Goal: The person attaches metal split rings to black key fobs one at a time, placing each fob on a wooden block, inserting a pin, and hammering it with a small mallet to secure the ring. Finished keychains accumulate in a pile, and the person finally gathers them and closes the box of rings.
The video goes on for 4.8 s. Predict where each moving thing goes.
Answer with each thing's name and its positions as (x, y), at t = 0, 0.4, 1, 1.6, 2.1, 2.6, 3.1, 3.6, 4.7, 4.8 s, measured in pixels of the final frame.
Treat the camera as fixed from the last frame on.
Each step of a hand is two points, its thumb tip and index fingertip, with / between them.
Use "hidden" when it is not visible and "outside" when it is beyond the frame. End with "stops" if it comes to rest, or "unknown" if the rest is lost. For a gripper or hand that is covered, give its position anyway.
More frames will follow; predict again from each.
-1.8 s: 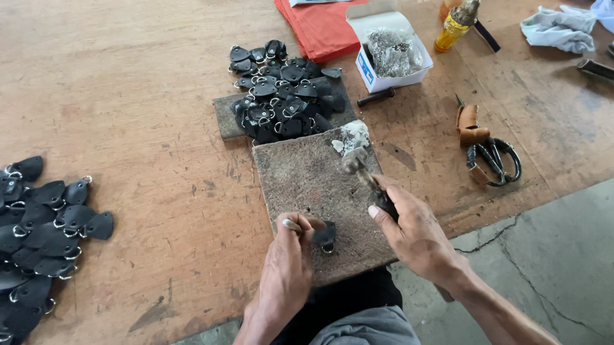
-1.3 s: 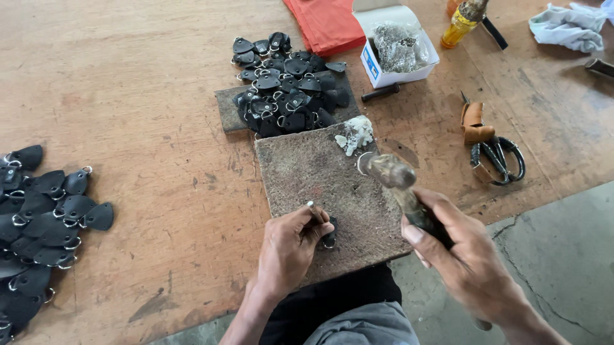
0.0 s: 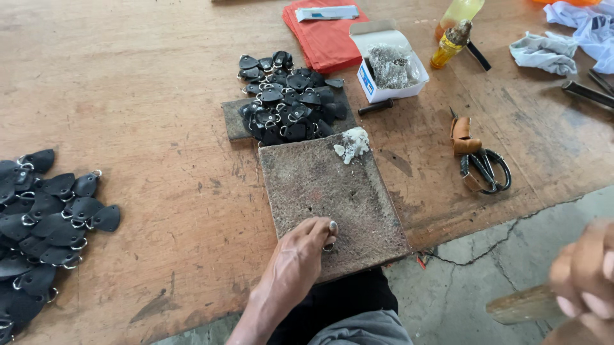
ball-peen hammer: (537, 305) (410, 235) (417, 218) (423, 239) (481, 227) (470, 213) (454, 167) stops
thin metal hole punch: (332, 230) (321, 223) (320, 237) (270, 273) (337, 235) (355, 214) (351, 178) (340, 127) (345, 138) (346, 143)
square brown punching block: (331, 201) (331, 201) (331, 201) (345, 214) (408, 205) (419, 195) (438, 162) stops
black leather fob with D-ring: (329, 243) (329, 239) (327, 239) (300, 268) (372, 242) (385, 229) (376, 194) (374, 139) stops
clear plastic bag of rivets: (391, 66) (391, 66) (391, 66) (391, 66) (391, 66) (391, 66) (391, 66) (383, 85) (392, 72) (398, 63)
left hand: (316, 237)/(330, 232) (323, 231)/(321, 231) (327, 245)/(314, 231) (298, 265)/(268, 272) (373, 237)/(345, 236) (384, 227)/(368, 214) (372, 190)/(367, 182) (370, 144)/(350, 135) stops
right hand: (590, 257)/(575, 243) (402, 257)/(397, 243) (396, 228)/(405, 222) (400, 255)/(404, 239) (454, 239)/(462, 223) (448, 232)/(451, 210) (423, 162)/(422, 154) (392, 93)/(395, 96) (398, 89)/(400, 87) (394, 99)/(395, 99)

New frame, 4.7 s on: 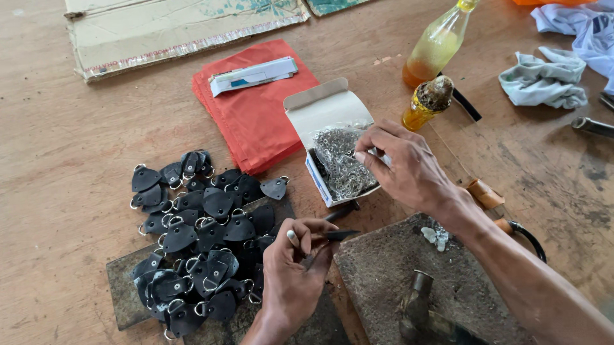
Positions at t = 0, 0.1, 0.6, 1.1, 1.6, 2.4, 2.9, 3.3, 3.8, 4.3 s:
thin metal hole punch: (297, 245) (300, 256) (325, 292) (332, 287) (315, 255) (339, 250) (327, 244) stops
black leather fob with D-ring: (340, 235) (343, 242) (351, 260) (352, 262) (349, 242) (351, 243) (345, 236) stops
clear plastic bag of rivets: (344, 161) (349, 160) (349, 160) (349, 160) (349, 160) (349, 176) (357, 183) (354, 188) (367, 185) (363, 185)
left hand: (331, 248)/(305, 248) (331, 251)/(307, 252) (336, 275)/(326, 269) (338, 269)/(331, 264) (340, 251)/(325, 247) (341, 252)/(334, 249) (341, 249)/(330, 238) stops
right hand: (359, 159)/(361, 156) (355, 182)/(356, 180) (352, 250)/(347, 235) (354, 256)/(346, 242) (376, 220)/(353, 212) (346, 155)/(351, 149) (352, 154)/(360, 157) (345, 147)/(350, 154) (362, 153)/(363, 155) (363, 162)/(362, 155)

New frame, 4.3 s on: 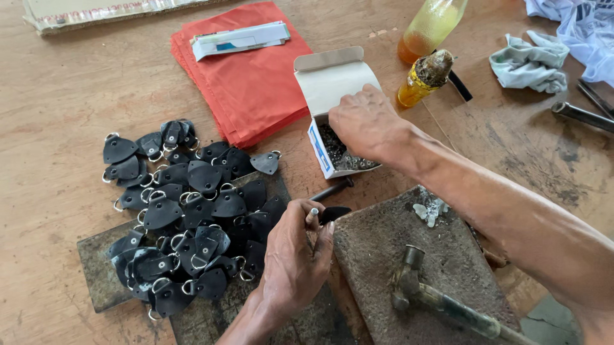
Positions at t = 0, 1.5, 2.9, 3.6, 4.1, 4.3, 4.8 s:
thin metal hole punch: (313, 219) (312, 215) outside outside outside outside outside
black leather fob with D-ring: (334, 214) (336, 211) (287, 323) (257, 309) (272, 317) (283, 322) (296, 323)
clear plastic bag of rivets: (355, 160) (355, 140) stops
left hand: (330, 227)/(317, 211) (331, 223)/(315, 213) (289, 343)/(252, 342) (259, 327)/(227, 337) (273, 335)/outside outside (297, 343)/outside
right hand: (352, 139)/(351, 132) (340, 131)/(344, 131) outside (316, 337)/(304, 335) (306, 332)/(298, 335) (303, 334)/(293, 341) (303, 334)/(305, 324)

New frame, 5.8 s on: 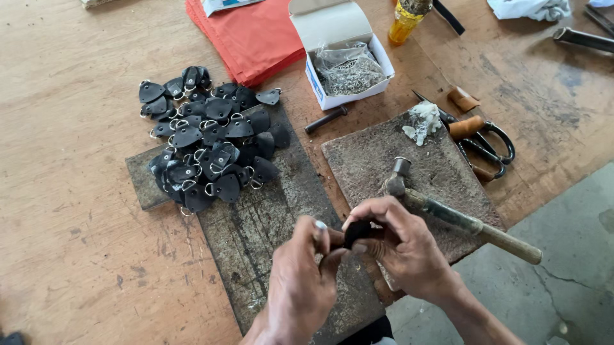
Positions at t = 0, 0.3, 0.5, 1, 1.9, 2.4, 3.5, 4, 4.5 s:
ball-peen hammer: (455, 219) (455, 219) (455, 219) (455, 219) (455, 219) (455, 220) outside outside outside
thin metal hole punch: (319, 235) (324, 240) (331, 214) (379, 180) (356, 168) stops
thick dark metal rivet setter: (326, 120) (326, 120) (326, 120) (326, 120) (321, 167) (305, 249) (276, 277) (285, 301) (285, 308)
black leather fob with D-ring: (357, 233) (359, 234) (384, 213) (405, 199) (303, 283) (307, 273) (297, 300) (303, 313) (303, 323)
left hand: (341, 247)/(325, 246) (342, 249)/(334, 247) (354, 225)/(337, 224) (359, 183)/(365, 181) (314, 180)/(312, 179) (325, 268)/(301, 247) (288, 281)/(289, 272) (300, 309)/(293, 300) (299, 313)/(295, 302)
right hand: (354, 245)/(354, 219) (354, 247)/(354, 222) (378, 223)/(379, 205) (401, 207)/(409, 190) (311, 286)/(302, 265) (420, 221)/(428, 211) outside outside outside

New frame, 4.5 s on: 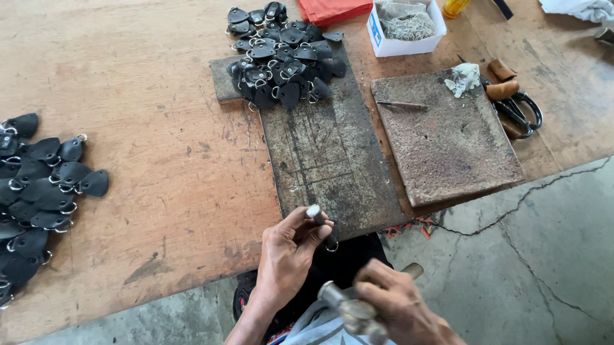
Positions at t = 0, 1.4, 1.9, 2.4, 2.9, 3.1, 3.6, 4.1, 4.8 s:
ball-peen hammer: (374, 302) (531, 253) (415, 228) (366, 161) (355, 158) stops
thick dark metal rivet setter: (318, 218) (334, 236) (311, 227) (296, 216) (294, 215) (279, 191) (287, 191) (293, 208) (300, 216)
black leather fob with D-ring: (329, 238) hidden (335, 231) (333, 232) (337, 245) (341, 199) (327, 139) (332, 140) (321, 126)
left hand: (327, 229)/(324, 220) (341, 232)/(339, 218) (331, 221)/(328, 217) (315, 218)/(314, 215) (308, 233)/(310, 227) (297, 220)/(298, 214) (308, 224)/(303, 218) (313, 237)/(306, 232) (313, 235)/(319, 233)
right hand: (352, 307)/(357, 291) (502, 274)/(478, 249) (393, 238)/(398, 225) (332, 164)/(328, 135) (336, 256)/(333, 231) (341, 207)/(339, 201) (335, 151)/(332, 145) (339, 151)/(337, 143) (327, 126)/(323, 120)

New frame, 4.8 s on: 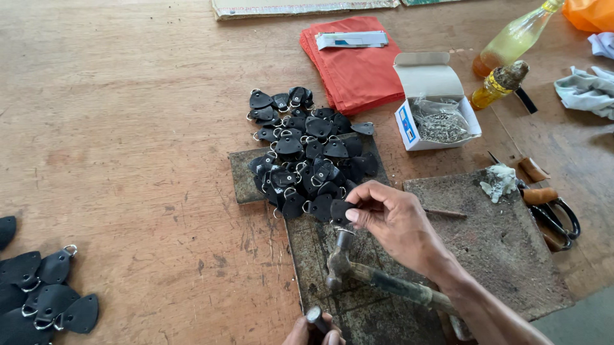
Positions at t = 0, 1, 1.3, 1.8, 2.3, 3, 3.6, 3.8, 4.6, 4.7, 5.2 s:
thick dark metal rivet setter: (319, 322) (327, 313) (293, 292) (292, 298) (292, 298) (292, 298) (292, 298) (290, 299) (283, 302) (288, 296) (358, 272)
black leather fob with D-ring: (342, 213) (322, 218) (322, 218) (322, 218) (321, 217) (317, 241) (265, 294) outside stops
left hand: (322, 315)/(327, 310) (340, 317)/(325, 299) (301, 301)/(289, 282) (301, 277)/(279, 257) (318, 226)/(308, 203) (305, 259)/(306, 254) (299, 285)/(293, 273) (292, 286)/(295, 274) (317, 300)/(311, 280) (310, 296)/(302, 277) (321, 280)/(317, 240)
right hand: (350, 217)/(345, 209) (352, 180)/(353, 170) (356, 177)/(355, 166) (359, 179)/(355, 171) (357, 176)/(352, 169) (344, 203)/(335, 185) (285, 271)/(278, 269) (215, 286)/(191, 276) (371, 292)/(366, 261) (382, 288)/(382, 253) (435, 223)/(434, 207)

